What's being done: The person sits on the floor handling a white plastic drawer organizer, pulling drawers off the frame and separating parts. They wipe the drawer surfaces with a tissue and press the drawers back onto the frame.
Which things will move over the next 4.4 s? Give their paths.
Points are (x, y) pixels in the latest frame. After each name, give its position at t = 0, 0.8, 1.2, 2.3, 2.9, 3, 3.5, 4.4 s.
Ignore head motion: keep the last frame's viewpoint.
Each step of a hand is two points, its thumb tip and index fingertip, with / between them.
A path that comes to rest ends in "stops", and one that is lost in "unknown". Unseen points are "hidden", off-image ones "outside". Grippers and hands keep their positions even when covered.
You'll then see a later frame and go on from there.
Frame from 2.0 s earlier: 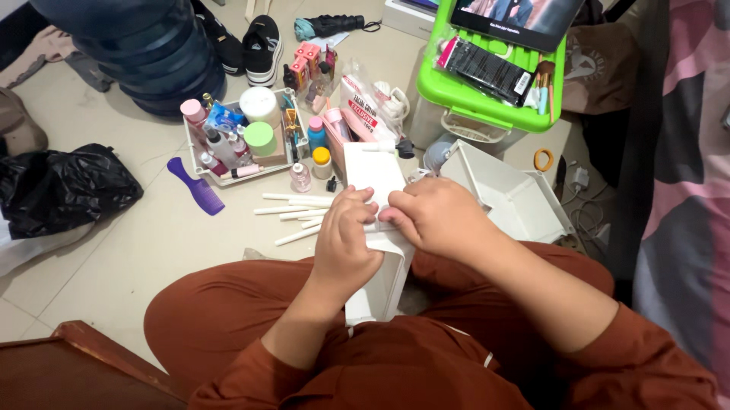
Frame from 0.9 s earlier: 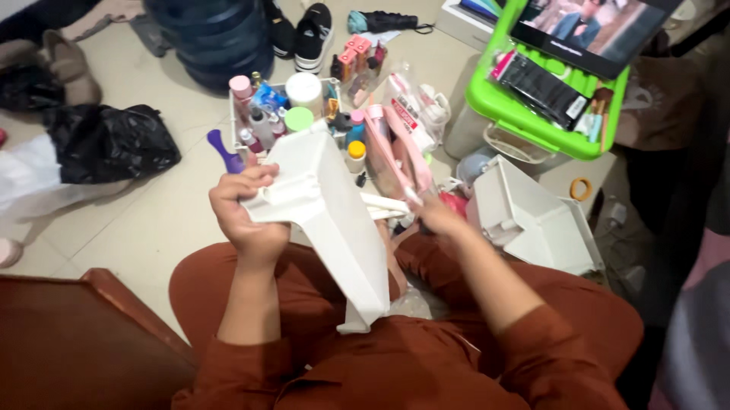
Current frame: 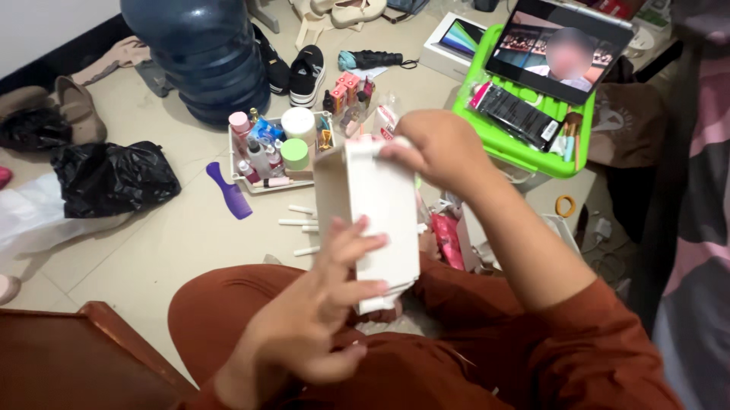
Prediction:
white plastic drawer tray: (371, 222) (360, 262) (352, 253) (364, 263) (318, 259) (303, 247) (278, 222) (326, 223)
white peg with black caster wheel: (399, 143) hidden hidden hidden (409, 218) (405, 224) (394, 238) hidden
left hand: (366, 328)/(371, 277) (371, 258)/(361, 254) (372, 271)/(358, 266) (326, 259)/(332, 246) (265, 251)/(267, 237) (253, 252)/(250, 235) (275, 242)/(258, 227) (412, 277)/(395, 239)
right hand: (379, 159)/(402, 151) (373, 257)/(396, 245) (375, 264)/(395, 249) (357, 260)/(385, 252) (421, 202)/(434, 220) (412, 204)/(421, 225) (348, 253)/(351, 234) (368, 236)/(386, 214)

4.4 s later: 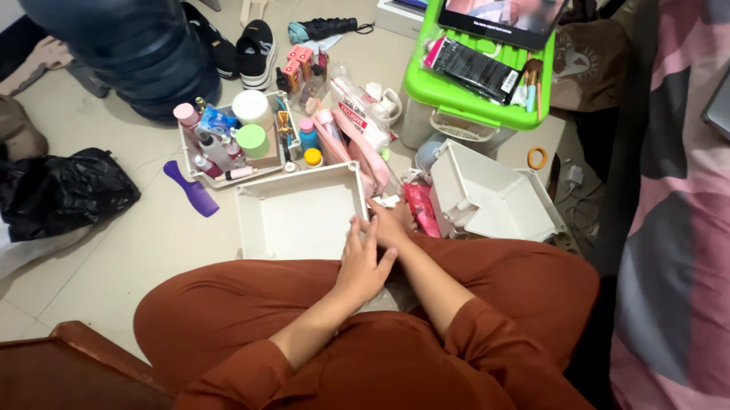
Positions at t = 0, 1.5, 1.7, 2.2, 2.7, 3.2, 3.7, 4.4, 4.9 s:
white plastic drawer tray: (303, 214) (303, 214) (303, 214) (303, 214) (303, 214) (303, 214) (303, 214) (287, 216) (322, 170)
white tissue: hidden hidden hidden outside outside outside (713, 160) (353, 213) (424, 162)
left hand: (393, 250)/(372, 215) (288, 187)/(341, 152) (403, 221)/(400, 186) (461, 210)/(470, 172) outside outside (556, 158)/(573, 154) (228, 179)/(221, 184) (258, 179)/(264, 171)
right hand: (344, 215)/(361, 190) (457, 183)/(387, 161) (441, 182)/(399, 157) (505, 204)/(468, 183) (485, 178)/(468, 170) (483, 174)/(462, 168) (596, 225)/(556, 182) (345, 206)/(379, 189) (414, 170)/(422, 171)

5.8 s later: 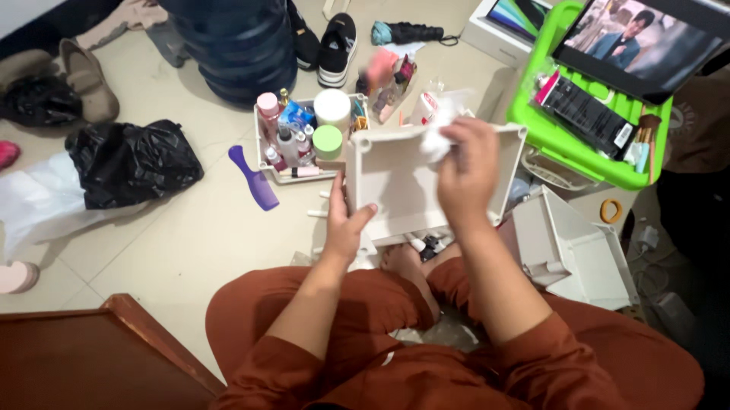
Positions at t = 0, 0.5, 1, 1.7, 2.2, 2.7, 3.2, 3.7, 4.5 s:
white plastic drawer tray: (422, 182) (411, 178) (404, 179) (439, 211) (416, 201) (402, 188) (376, 166) (400, 166) (374, 134)
white tissue: (443, 131) (449, 115) (442, 123) (374, 154) (406, 138) (502, 130) (472, 157) (350, 217) (477, 179)
left hand: (372, 207)/(350, 172) (364, 218)/(343, 172) (352, 224)/(328, 173) (366, 222)/(353, 178) (348, 221)/(346, 176) (327, 210)/(331, 181) (316, 192)/(317, 173) (338, 178)/(343, 177) (311, 188)/(338, 180)
right hand: (447, 155)/(441, 137) (405, 161)/(445, 107) (407, 161)/(429, 129) (389, 187)/(378, 162) (432, 157)/(426, 132) (504, 138)/(492, 142) (469, 175)/(472, 168) (374, 229)/(371, 202) (489, 199)/(485, 188)

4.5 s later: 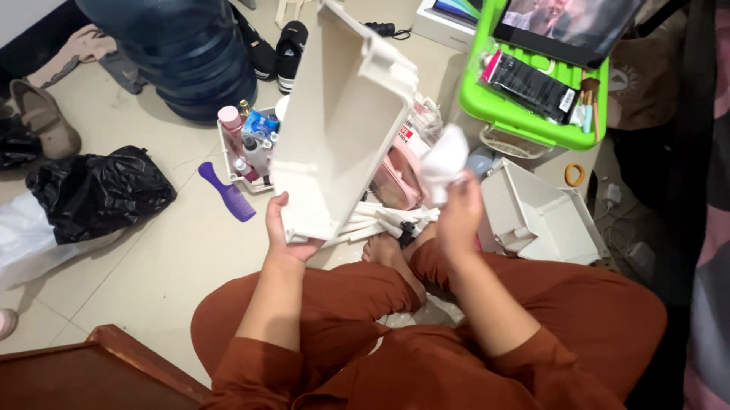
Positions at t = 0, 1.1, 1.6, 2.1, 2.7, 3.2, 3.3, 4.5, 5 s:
white plastic drawer tray: (336, 131) (365, 170) (328, 156) (330, 165) (324, 162) (336, 159) (328, 171) (327, 154) (318, 149)
white tissue: (443, 162) (450, 160) (424, 145) (384, 121) (402, 117) (273, 235) (336, 168) (280, 220) (264, 194)
left hand: (285, 193)/(312, 182) (257, 196)/(266, 182) (238, 187)/(245, 177) (244, 188)/(252, 183) (245, 188)/(245, 185) (244, 185)/(242, 182) (237, 187)/(241, 183) (235, 187)/(241, 178) (234, 182)/(244, 168)
right hand: (457, 179)/(452, 169) (447, 141)/(418, 152) (427, 139)/(419, 141) (386, 128)/(384, 116) (407, 141)/(405, 116) (316, 222)/(303, 213) (359, 170)/(357, 163) (314, 219)/(294, 202) (300, 201)/(287, 177)

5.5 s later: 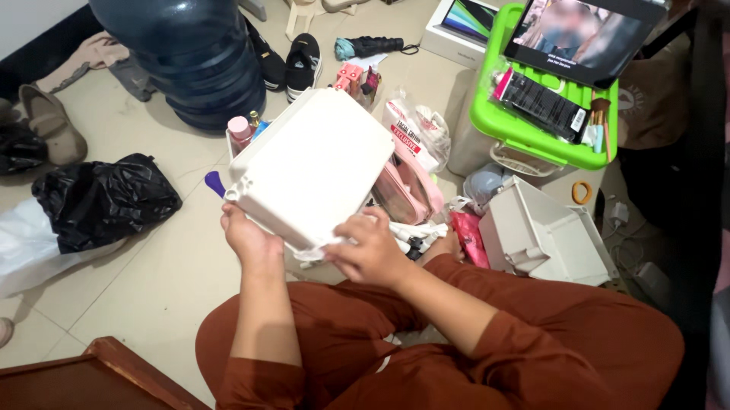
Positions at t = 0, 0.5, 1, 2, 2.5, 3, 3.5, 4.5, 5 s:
white plastic drawer tray: (314, 169) (327, 180) (337, 179) (338, 180) (331, 183) (314, 186) (329, 201) (340, 171) (334, 180)
white tissue: (314, 253) (412, 156) (349, 196) (292, 268) (333, 220) (411, 165) (401, 124) (407, 142) (409, 148)
left hand: (226, 205)/(237, 192) (248, 202)/(247, 192) (250, 200)/(250, 191) (247, 194)/(247, 186) (243, 197)/(244, 186) (220, 205)/(242, 181) (236, 196)/(253, 177) (254, 198)/(253, 194) (247, 196)/(244, 200)
right hand: (334, 249)/(329, 240) (381, 192)/(395, 154) (347, 240)/(363, 190) (310, 308)/(311, 245) (326, 276)/(346, 215) (392, 197)/(420, 162) (434, 152)/(420, 134) (367, 222)/(356, 216) (386, 178)/(390, 176)

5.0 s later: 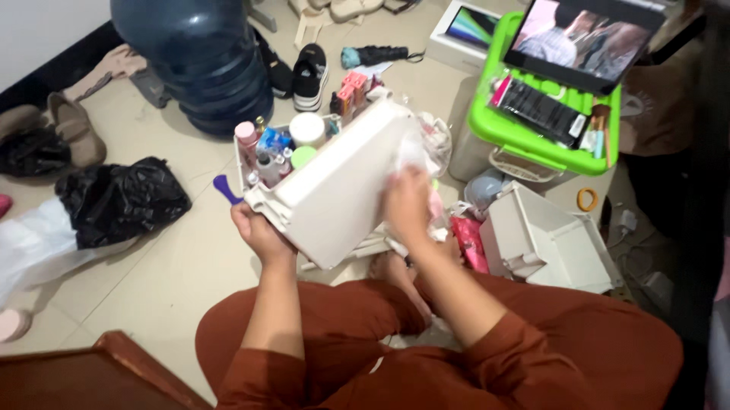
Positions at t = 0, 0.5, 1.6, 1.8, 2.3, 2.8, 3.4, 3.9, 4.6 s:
white plastic drawer tray: (336, 184) (342, 190) (380, 174) (372, 179) (406, 199) (408, 208) (416, 218) (423, 222) (419, 209)
white tissue: (411, 154) (440, 202) (497, 171) (530, 146) (349, 164) (323, 192) (326, 192) (325, 188) (347, 188)
left hand: (252, 198)/(249, 202) (261, 228)/(266, 226) (282, 199)/(312, 189) (292, 197)/(304, 186) (311, 204)/(325, 191) (325, 211)/(322, 189) (317, 211)/(328, 194) (309, 210)/(343, 201) (315, 209)/(340, 198)
right hand: (388, 183)/(391, 181) (463, 188)/(427, 193) (477, 201)/(479, 182) (513, 170)/(514, 159) (351, 171)/(353, 162) (332, 208)/(327, 199) (336, 198)/(335, 193) (329, 201)/(329, 185) (367, 219)/(356, 208)

